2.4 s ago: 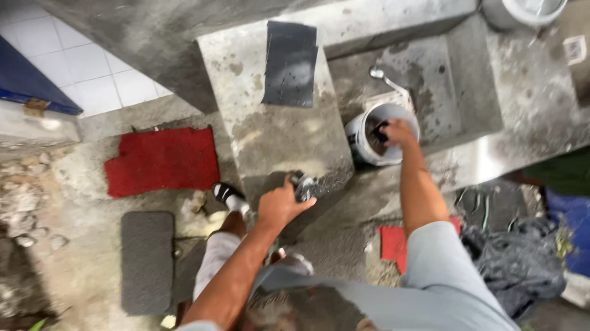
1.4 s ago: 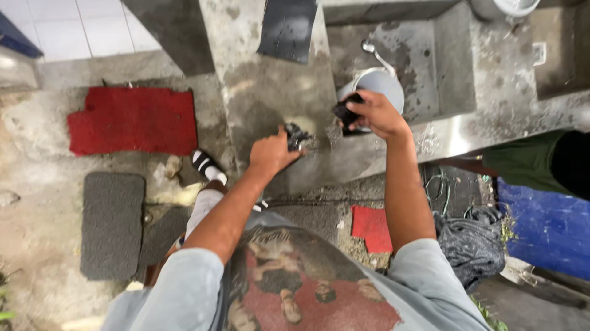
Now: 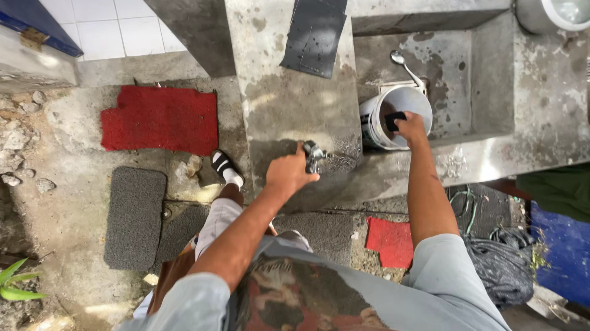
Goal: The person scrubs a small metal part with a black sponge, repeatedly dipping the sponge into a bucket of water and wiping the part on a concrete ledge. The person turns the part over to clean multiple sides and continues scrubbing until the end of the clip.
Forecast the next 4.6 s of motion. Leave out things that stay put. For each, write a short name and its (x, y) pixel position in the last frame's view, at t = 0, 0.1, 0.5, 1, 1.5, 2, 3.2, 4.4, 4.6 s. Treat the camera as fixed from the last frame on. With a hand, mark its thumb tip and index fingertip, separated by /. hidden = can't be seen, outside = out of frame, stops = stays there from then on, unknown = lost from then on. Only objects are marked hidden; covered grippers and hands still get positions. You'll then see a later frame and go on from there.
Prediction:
small dark metal part: (313, 156) (312, 157) (312, 158) (313, 150) (314, 144) (312, 153) stops
black scrubbing sponge: (395, 120) (397, 119) (384, 125) (364, 134) (324, 142) (398, 117) (379, 119) (399, 119) (396, 119)
left hand: (317, 179)/(299, 140) (317, 181)/(298, 142) (317, 182)/(297, 145) (320, 168)/(300, 145) (319, 155)/(306, 136) (319, 161)/(303, 142) stops
right hand: (390, 114)/(388, 111) (392, 114)/(395, 108) (368, 119)/(363, 118) (370, 132)/(363, 130) (330, 145)/(325, 135) (397, 114)/(394, 106) (385, 117)/(379, 112) (397, 116)/(395, 112) (390, 117)/(390, 112)

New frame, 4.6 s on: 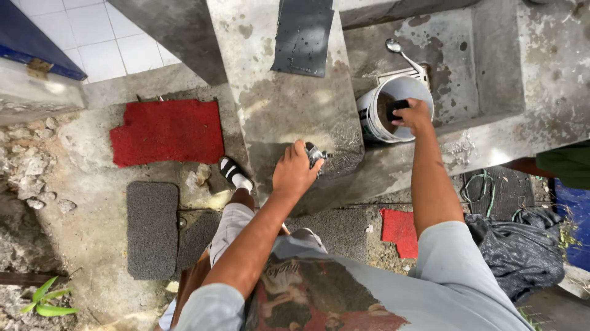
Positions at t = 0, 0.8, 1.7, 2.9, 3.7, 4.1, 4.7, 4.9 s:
small dark metal part: (314, 154) (312, 157) (305, 153) stops
black scrubbing sponge: (397, 109) (381, 108) (326, 149) (386, 109) (345, 132) (321, 138) (396, 110) (395, 110)
left hand: (322, 163)/(302, 146) (322, 166)/(301, 149) (318, 152)/(290, 125) (310, 159)/(290, 135) (296, 148)/(292, 135) (303, 151)/(297, 134) (301, 158)/(296, 137) (302, 159)/(296, 138)
right hand: (391, 108)/(391, 103) (370, 110)/(363, 103) (330, 147)/(321, 142) (381, 109)/(378, 98) (350, 128)/(340, 122) (329, 138)/(317, 131) (396, 105)/(396, 97) (379, 109)/(376, 103)

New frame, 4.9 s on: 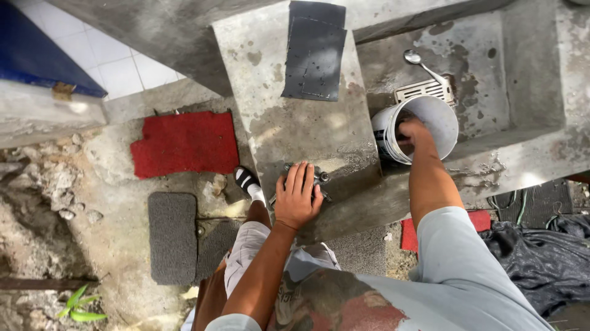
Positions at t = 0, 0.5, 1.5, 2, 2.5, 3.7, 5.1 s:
black scrubbing sponge: (415, 126) (411, 128) (330, 194) (348, 176) (416, 123) (342, 178) (363, 179)
left hand: (315, 186)/(309, 165) (315, 181)/(310, 161) (316, 175)/(310, 153) (320, 179)/(307, 156) (317, 187)/(305, 165) (316, 178)/(311, 158) (316, 177)/(307, 157)
right hand: (397, 124)/(394, 117) (412, 127)/(405, 120) (334, 195)/(324, 184) (348, 175)/(338, 168) (421, 121)/(421, 107) (346, 176)/(342, 170) (368, 182)/(364, 172)

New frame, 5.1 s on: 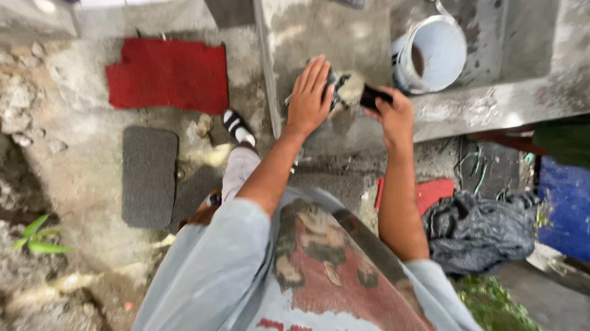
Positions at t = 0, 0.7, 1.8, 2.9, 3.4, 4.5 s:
small dark metal part: (330, 88) (328, 98) (330, 98) (335, 110) (336, 104) (335, 109)
black scrubbing sponge: (374, 97) (380, 109) hidden (334, 127) (342, 104) (327, 127)
left hand: (332, 86)/(326, 62) (315, 90)/(302, 86) (330, 66)/(330, 71) (353, 72)/(341, 68) stops
right hand: (378, 101)/(375, 91) (379, 114)/(383, 97) (310, 125)/(332, 106) (315, 142)/(338, 121) (309, 133)/(335, 113) (318, 132)/(341, 113)

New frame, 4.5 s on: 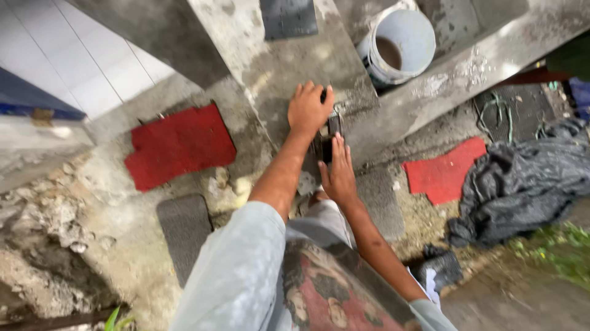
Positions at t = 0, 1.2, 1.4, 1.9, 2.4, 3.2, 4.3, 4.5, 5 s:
small dark metal part: (329, 129) (330, 129) (331, 123) (330, 124) (331, 121) (328, 121) (310, 124) (306, 127) (306, 127)
black scrubbing sponge: (327, 149) (328, 150) (335, 125) hidden hidden hidden hidden hidden (401, 198)
left hand: (330, 89)/(322, 94) (332, 89)/(323, 94) (331, 88)/(323, 91) (330, 88)/(323, 92) (329, 90)/(321, 96) (331, 88)/(324, 92) (294, 94)/(284, 94) (285, 109)/(279, 104) (289, 110)/(282, 112)
right hand: (321, 156)/(336, 132) (321, 162)/(333, 140) (319, 154)/(334, 130) (319, 146)/(340, 122) (318, 148)/(336, 125) (317, 142)/(332, 118) (310, 155)/(324, 128) (323, 147)/(323, 126) (402, 192)/(404, 181)

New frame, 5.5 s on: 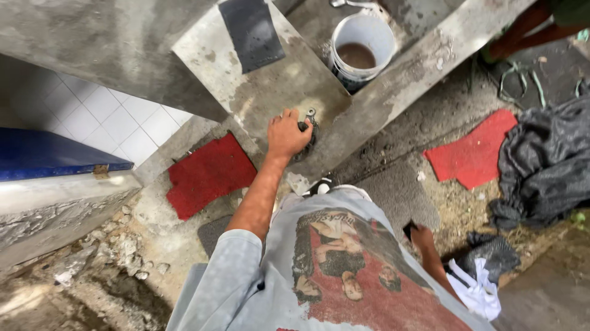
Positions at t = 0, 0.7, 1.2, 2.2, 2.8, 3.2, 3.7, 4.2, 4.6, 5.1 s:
small dark metal part: (308, 131) (306, 135) (293, 130) (285, 122) (300, 127) (302, 129) (301, 125) (299, 122) stops
black scrubbing sponge: (410, 229) (414, 201) (405, 202) (411, 158) (408, 131) (362, 53) (356, 58) (299, 118) stops
left hand: (307, 121)/(296, 117) (313, 141)/(301, 132) (273, 127)/(293, 137) (270, 129)/(262, 134) (297, 147)/(283, 114) (300, 150)/(287, 117) (305, 146)/(285, 117) (308, 138)/(287, 118) (301, 134)/(285, 118) (297, 131)/(285, 118)
right hand: (405, 220)/(402, 224) (410, 190)/(405, 191) (403, 197)/(398, 197) (411, 149)/(414, 141) (410, 130)/(406, 124) (355, 51)/(356, 44) (351, 66)/(351, 65) (307, 124)/(298, 113) (307, 136)/(298, 118) (306, 134)/(296, 118)

